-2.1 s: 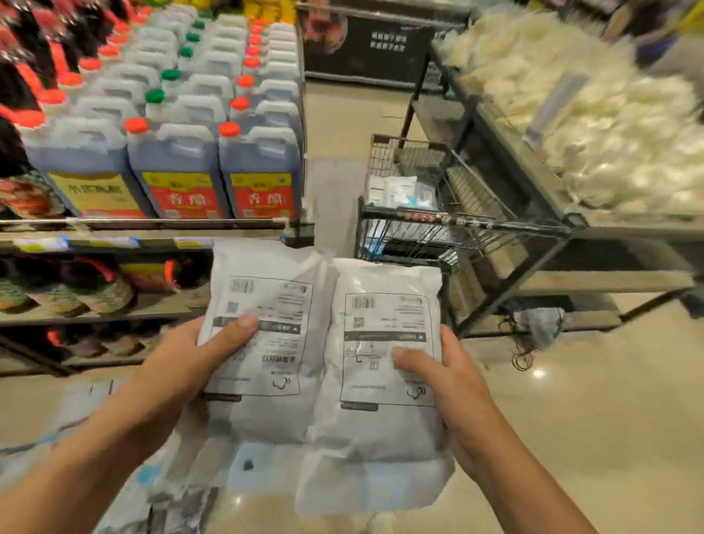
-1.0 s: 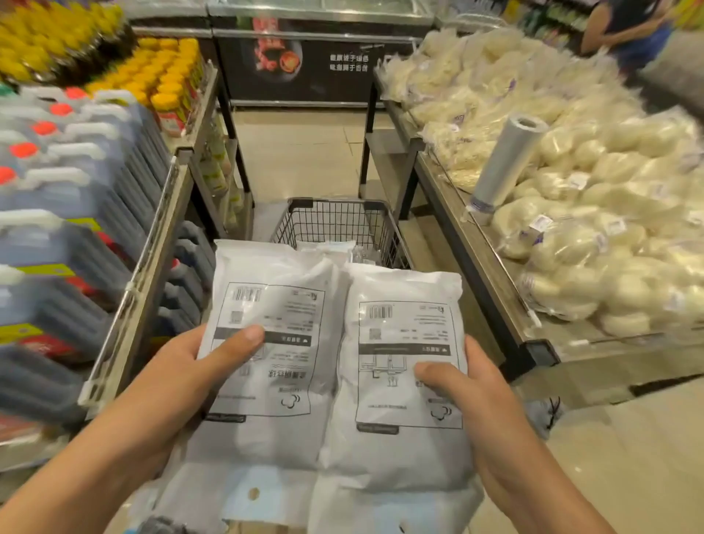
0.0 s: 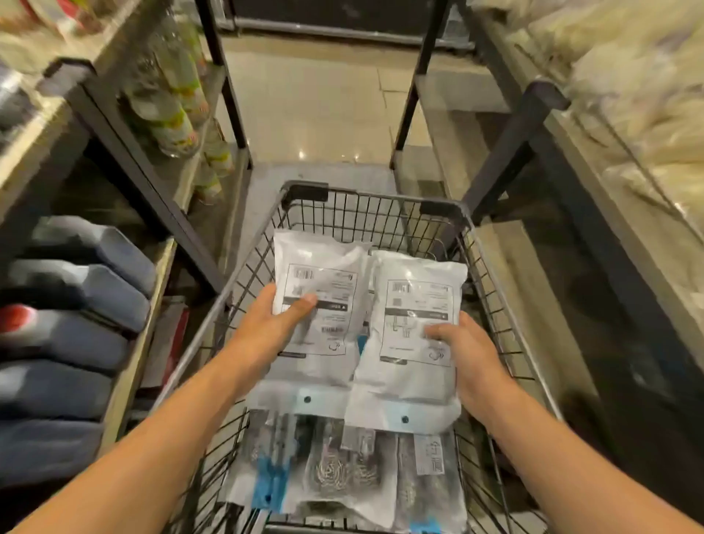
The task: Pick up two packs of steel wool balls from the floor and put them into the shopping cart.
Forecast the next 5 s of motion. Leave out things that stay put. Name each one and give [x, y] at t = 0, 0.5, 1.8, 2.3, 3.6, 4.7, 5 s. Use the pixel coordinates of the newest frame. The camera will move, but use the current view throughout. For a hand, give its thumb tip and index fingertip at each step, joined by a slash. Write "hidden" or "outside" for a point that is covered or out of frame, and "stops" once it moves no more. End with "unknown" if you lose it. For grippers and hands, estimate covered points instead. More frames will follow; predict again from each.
white pack of steel wool balls: [316, 319] [346, 293] [343, 313] [343, 313] hidden hidden hidden
white pack of steel wool balls: [411, 339] [413, 302] [415, 320] [415, 320] hidden hidden hidden
left hand: [314, 291]/[310, 283] [349, 269]/[329, 266] [347, 321]/[335, 313] outside unknown
right hand: [425, 338]/[426, 313] [423, 290]/[427, 284] [402, 369]/[402, 358] outside unknown

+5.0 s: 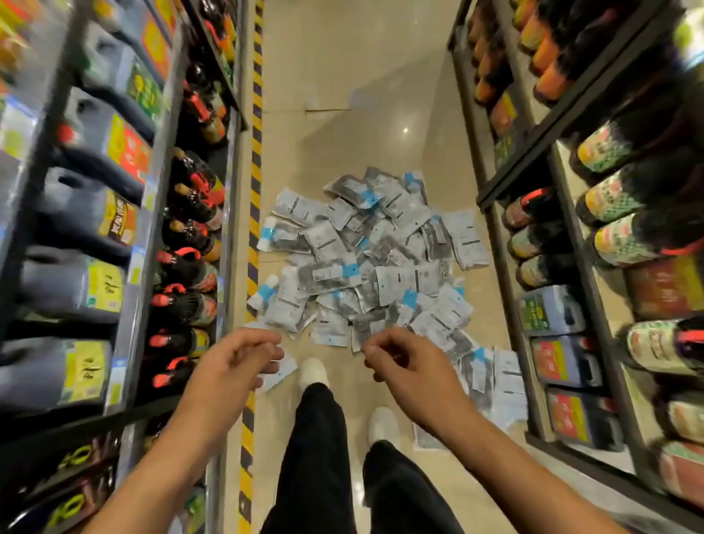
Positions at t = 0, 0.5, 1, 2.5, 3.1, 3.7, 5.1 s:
white and blue pack of steel wool balls: [329, 275] [329, 275] [331, 274] [318, 282] [324, 284] [427, 271] hidden
white and blue pack of steel wool balls: [370, 328] [370, 328] [370, 328] [370, 302] [433, 260] [551, 412] hidden
left hand: [266, 345]/[279, 341] [324, 273]/[330, 273] [344, 277]/[341, 265] [328, 259]/[320, 263] [338, 231]/[342, 237] [479, 264]/[477, 254] unknown
right hand: [368, 345]/[363, 355] [381, 298]/[378, 298] [379, 302]/[379, 306] [372, 290]/[367, 292] [437, 272]/[440, 260] [572, 459]/[599, 428] unknown

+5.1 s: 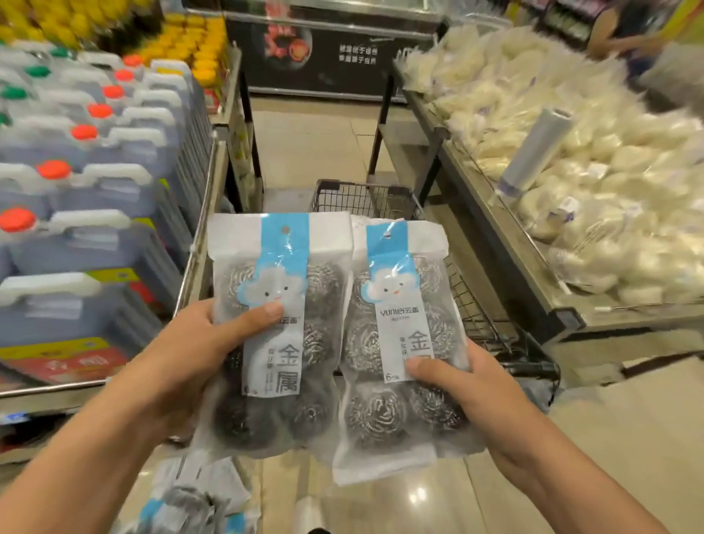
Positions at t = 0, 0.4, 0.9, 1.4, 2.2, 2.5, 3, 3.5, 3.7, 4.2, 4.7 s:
white and blue pack of steel wool balls: [277, 336] [332, 238] [330, 207] [334, 282] [328, 296] [326, 299] [325, 298] stops
white and blue pack of steel wool balls: [403, 347] [430, 240] [409, 196] [384, 271] [373, 284] [371, 288] [372, 288] [365, 288] [368, 278] [369, 284] [369, 284]
left hand: [279, 312]/[290, 310] [341, 200]/[340, 199] [339, 180]/[338, 177] [339, 262]/[336, 262] [336, 282]/[319, 269] [333, 286]/[317, 275] [340, 285]/[328, 274] [335, 287]/[328, 277] [332, 289]/[324, 281] [354, 274]/[352, 271] [340, 293]/[336, 292]
right hand: [408, 369]/[403, 342] [435, 249]/[440, 230] [412, 202]/[417, 192] [385, 274]/[391, 268] [373, 288]/[381, 282] [371, 292]/[378, 285] [371, 290]/[380, 286] [367, 289]/[387, 288] [378, 283]/[392, 280] [424, 269]/[417, 268] [435, 278]/[430, 282]

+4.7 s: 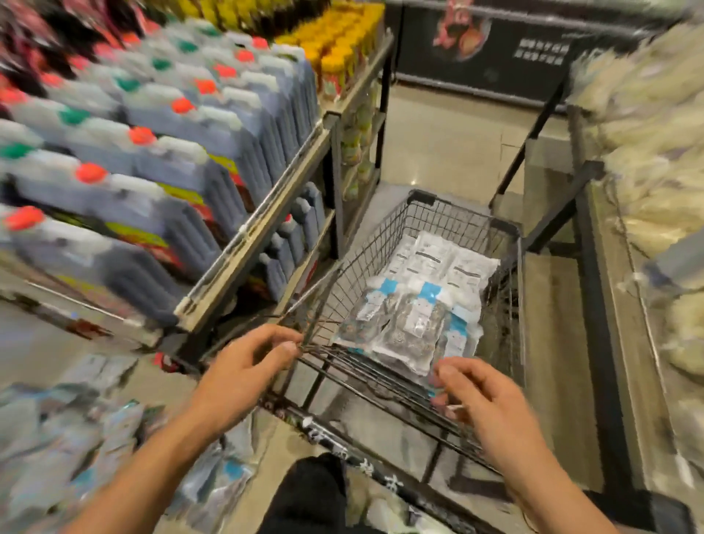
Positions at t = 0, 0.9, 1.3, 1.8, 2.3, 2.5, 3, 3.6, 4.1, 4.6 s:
white and blue pack of steel wool balls: hidden hidden [93, 505] [93, 505] [93, 505] [93, 505] [93, 505] [93, 507] [80, 518] [3, 527]
left hand: [299, 342]/[306, 336] outside unknown
right hand: [443, 370]/[434, 372] outside outside outside outside outside outside/[51, 525] [75, 526]/[114, 493] [69, 527]/[98, 499] outside/[29, 500]

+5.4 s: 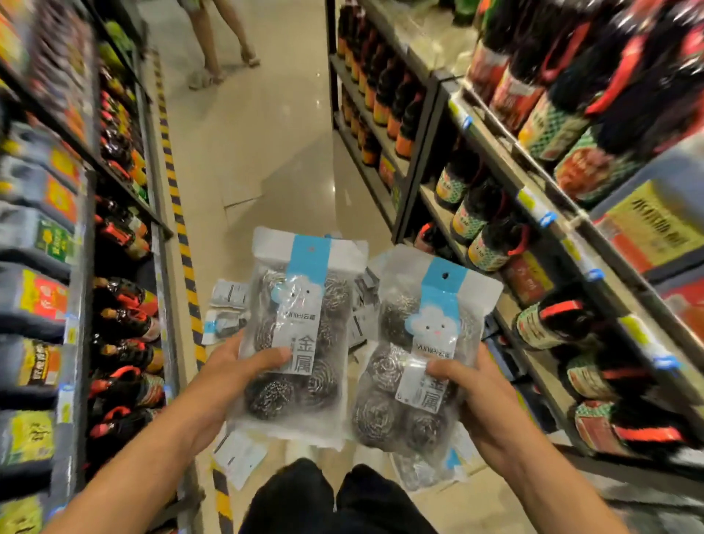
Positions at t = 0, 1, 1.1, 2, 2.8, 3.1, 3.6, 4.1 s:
white and blue pack of steel wool balls: [300, 336] [392, 324] [415, 356] outside hidden outside outside outside
white and blue pack of steel wool balls: [424, 355] [522, 442] [551, 488] hidden hidden hidden outside outside
left hand: [290, 357]/[287, 336] [376, 343]/[392, 311] [403, 378]/[417, 336] unknown
right hand: [429, 373]/[436, 330] [531, 457]/[578, 423] [558, 512]/[607, 481] unknown

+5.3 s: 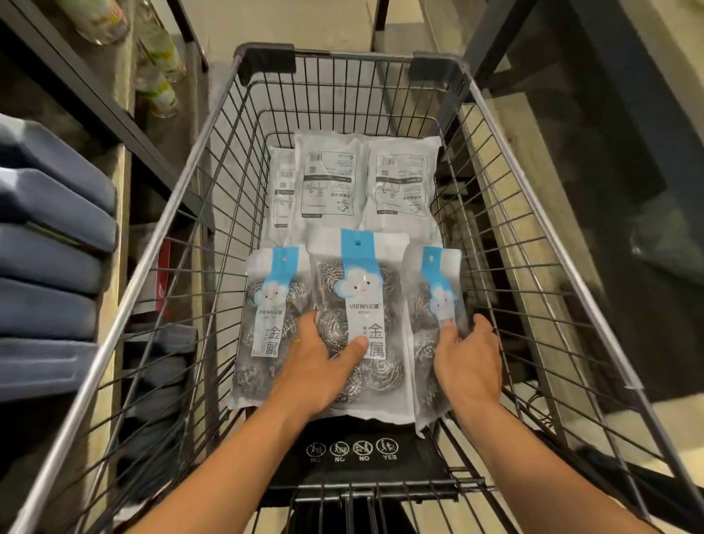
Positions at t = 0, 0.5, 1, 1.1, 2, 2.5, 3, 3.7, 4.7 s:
white and blue pack of steel wool balls: [361, 323] [371, 329] [377, 354] [377, 354] [377, 354] [377, 354] hidden hidden hidden
white and blue pack of steel wool balls: [437, 330] [436, 333] [455, 335] [455, 335] [455, 335] [455, 335] hidden hidden hidden
left hand: [365, 339]/[325, 311] [390, 348]/[329, 306] [300, 422]/[309, 422] [244, 474]/[267, 466] unknown
right hand: [448, 321]/[479, 315] [441, 326]/[449, 320] [435, 417]/[427, 417] [462, 492]/[447, 491] unknown

